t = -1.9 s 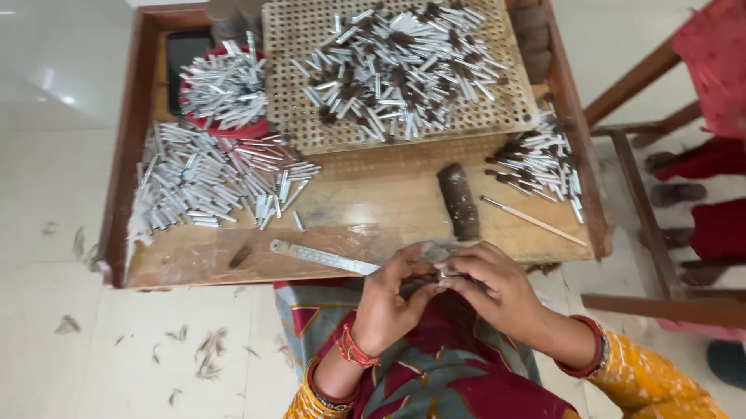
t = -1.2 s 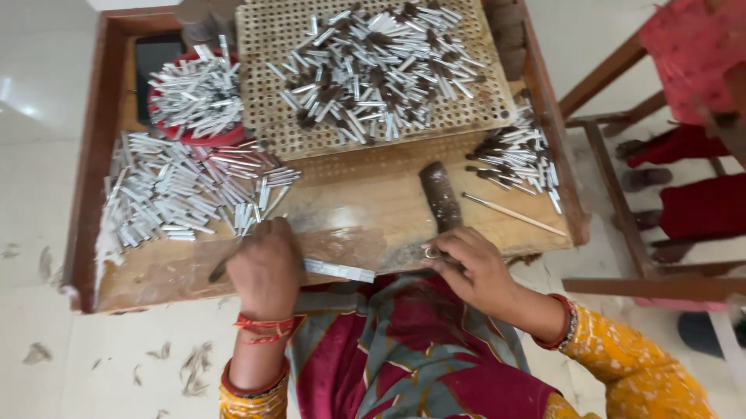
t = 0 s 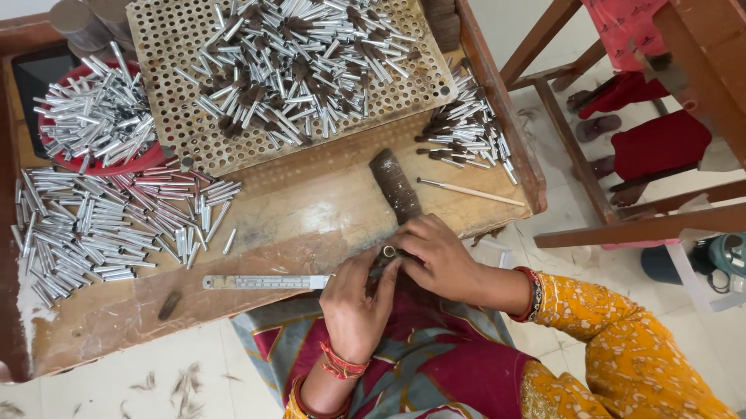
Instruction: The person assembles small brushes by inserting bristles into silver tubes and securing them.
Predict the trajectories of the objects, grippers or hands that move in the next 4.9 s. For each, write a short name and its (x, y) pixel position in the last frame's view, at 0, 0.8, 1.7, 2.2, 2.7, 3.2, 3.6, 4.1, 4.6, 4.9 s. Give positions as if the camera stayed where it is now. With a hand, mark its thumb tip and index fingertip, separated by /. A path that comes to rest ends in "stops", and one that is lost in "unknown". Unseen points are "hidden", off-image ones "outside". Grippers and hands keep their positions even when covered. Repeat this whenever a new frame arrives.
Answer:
silver ferrule tube: (230, 241) (230, 241) (230, 241) (230, 241) (230, 241) (230, 241) (240, 238) (390, 290) (394, 292) (389, 288)
tuft of brown bristles: hidden hidden (396, 281) (402, 280) (403, 294) (393, 292) (398, 282) (396, 292) (402, 294) (396, 288)
left hand: (392, 263)/(378, 247) (382, 264)/(375, 249) (385, 287)/(399, 283) (386, 288)/(389, 286) (394, 296)/(396, 297) (348, 286)/(353, 281) (235, 251)/(218, 243) (376, 284)/(375, 279) (382, 286)/(381, 284) (377, 282)/(374, 281)
right hand: (403, 262)/(390, 243) (394, 263)/(382, 241) (410, 279)/(402, 276) (425, 271)/(414, 264) (415, 303)/(396, 286) (408, 292)/(393, 284) (414, 281)/(398, 274) (414, 292)/(405, 282) (415, 294)/(406, 282) (406, 292)/(397, 280)

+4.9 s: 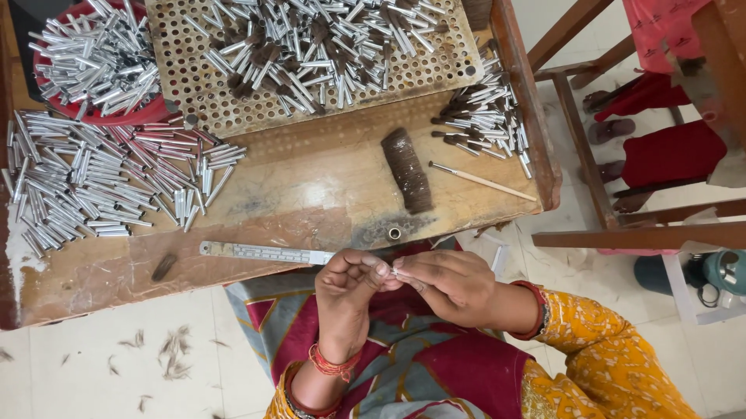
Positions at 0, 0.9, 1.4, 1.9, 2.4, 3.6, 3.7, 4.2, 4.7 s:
thin wooden stick with metal tip: (483, 182) (483, 182) (483, 182) (483, 182) (483, 182) (430, 253) (454, 237) (492, 173) (492, 173)
silver ferrule tube: (390, 272) (395, 272) (396, 270) (392, 265) (392, 256) (369, 240) (361, 232) (390, 247) (397, 251)
tuft of brown bristles: (400, 274) (416, 274) (411, 271) (405, 265) hidden (354, 234) (354, 223) hidden hidden
left hand: (380, 266)/(377, 264) (384, 270)/(380, 264) (385, 271)/(380, 265) (383, 269)/(379, 263) (393, 262)/(390, 246) (374, 250)/(367, 241) (367, 247)/(361, 236) (392, 256)/(384, 248) (400, 261)/(391, 252)
right hand: (410, 278)/(403, 266) (410, 286)/(400, 238) (413, 283)/(405, 259) (404, 296)/(402, 259) (411, 269)/(411, 252) (435, 262)/(408, 247) (451, 239)/(432, 224) (407, 246)/(403, 232) (405, 247)/(407, 243)

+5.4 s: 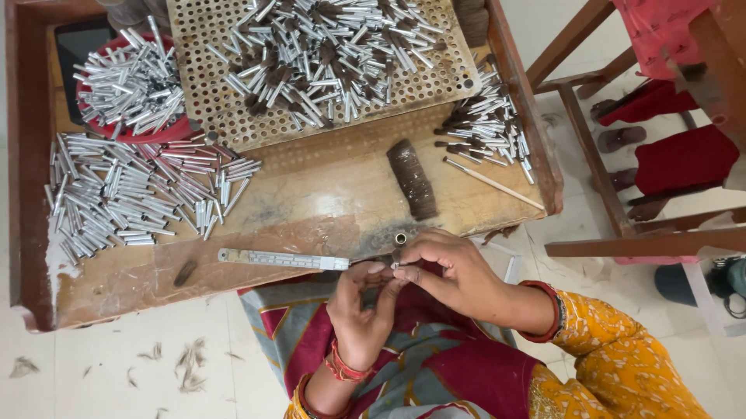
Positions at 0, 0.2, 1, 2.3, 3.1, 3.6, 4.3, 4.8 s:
silver ferrule tube: (395, 267) (394, 272) (362, 265) (468, 174) stops
tuft of brown bristles: hidden hidden (348, 264) (451, 164) stops
tuft of brown bristles: hidden hidden hidden hidden hidden (434, 236) (436, 259) (438, 277)
left hand: (397, 279)/(377, 264) (384, 294)/(384, 289) (319, 280)/(310, 258) (425, 196)/(423, 154) (430, 218)/(425, 141) (426, 215)/(420, 141) (409, 271)/(404, 254) (420, 277)/(421, 277)
right hand: (403, 275)/(405, 267) (399, 284)/(398, 273) (376, 278)/(360, 266) (465, 234)/(446, 218) (450, 236)/(444, 225) (445, 244)/(447, 235) (453, 267)/(443, 249) (436, 292)/(433, 256)

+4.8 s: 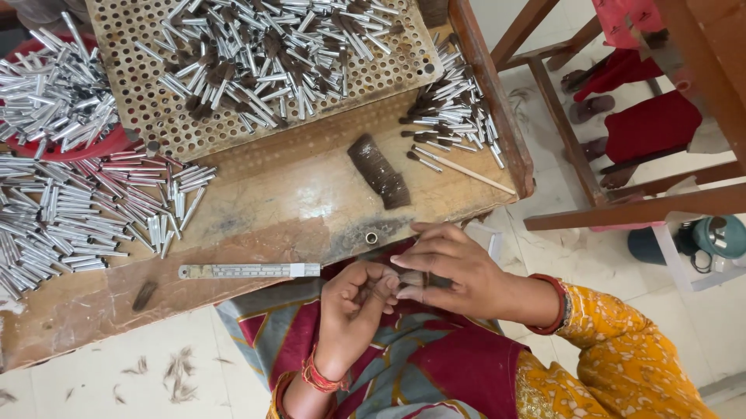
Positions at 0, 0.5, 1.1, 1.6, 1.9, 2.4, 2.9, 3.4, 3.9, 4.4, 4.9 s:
small brass shaping cup: (372, 237) (372, 237) (381, 242) (385, 247) (382, 252) (393, 247) (382, 242) (387, 236) stops
tuft of brown bristles: (408, 278) (403, 261) (383, 241) hidden hidden hidden hidden hidden hidden hidden hidden
left hand: (391, 280)/(392, 278) (364, 272)/(367, 271) (373, 253)/(369, 236) (374, 260)/(369, 240) (378, 263)/(355, 237) (377, 266)/(348, 226) (157, 249)/(155, 247) (158, 248)/(157, 241) (230, 233)/(221, 228) (377, 255)/(358, 240) (394, 249)/(377, 233)
right hand: (407, 295)/(399, 259) (409, 261)/(404, 254) (396, 244)/(390, 234) (398, 266)/(385, 235) (395, 273)/(377, 240) (399, 254)/(392, 239) (391, 250)/(379, 235) (394, 247)/(383, 230) (392, 250)/(384, 230) (393, 248)/(385, 229) (404, 248)/(393, 230)

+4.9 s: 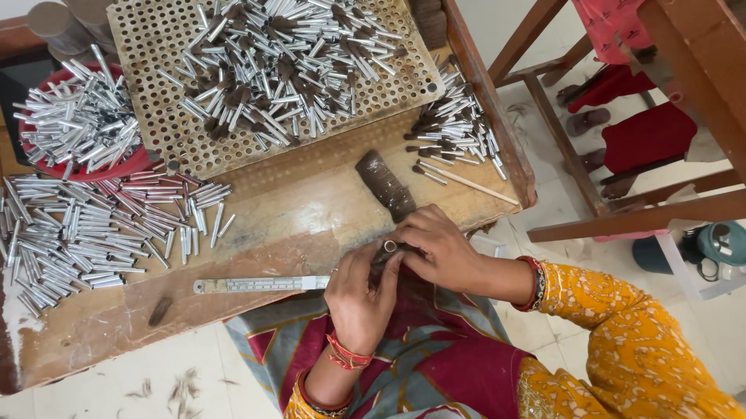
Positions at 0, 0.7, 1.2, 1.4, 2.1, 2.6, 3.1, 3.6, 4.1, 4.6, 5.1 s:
silver ferrule tube: (226, 225) (226, 225) (226, 225) (226, 225) (226, 225) (226, 225) (226, 225) (273, 234) (388, 291) (388, 291) (386, 285)
tuft of brown bristles: hidden hidden (392, 249) (396, 274) (401, 277) (405, 294) (398, 284) (396, 282) (396, 292) (396, 292) (401, 287)
left hand: (394, 257)/(378, 241) (385, 256)/(376, 246) (391, 275)/(376, 260) (391, 284)/(402, 273) (383, 285)/(388, 285) (393, 294)/(393, 292) (315, 268)/(315, 266) (274, 247)/(269, 229) (375, 283)/(376, 281) stops
right hand: (404, 256)/(393, 239) (392, 255)/(382, 238) (406, 251)/(400, 245) (410, 271)/(404, 265) (430, 271)/(420, 264) (410, 303)/(393, 284) (416, 281)/(398, 273) (410, 282)/(398, 273) (410, 292)/(402, 284) (404, 293)/(396, 281) (401, 291)/(390, 273)

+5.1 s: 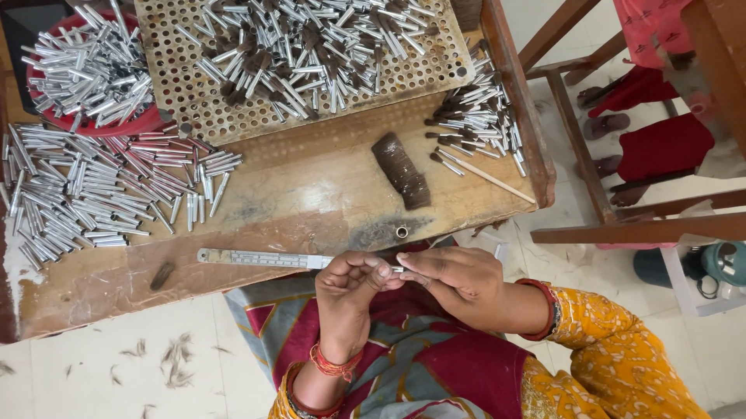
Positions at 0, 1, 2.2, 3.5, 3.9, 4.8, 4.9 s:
thin wooden stick with metal tip: (485, 176) (485, 176) (485, 176) (438, 250) (433, 254) (481, 194) (481, 194)
silver ferrule tube: (395, 270) (400, 275) (412, 256) (356, 240) (374, 244) (399, 255) (399, 255)
tuft of brown bristles: (411, 274) hidden (422, 260) (379, 244) hidden hidden hidden
left hand: (382, 266)/(380, 262) (389, 276)/(382, 265) (387, 265)/(385, 264) (354, 243)/(354, 236) (374, 250)/(365, 244) (402, 266)/(396, 258) (403, 267)/(399, 259)
right hand: (412, 278)/(403, 259) (424, 286)/(410, 268) (440, 247)/(431, 225) (453, 258)/(424, 248) (448, 261)/(419, 247) (414, 257)/(409, 243) (412, 255)/(411, 249)

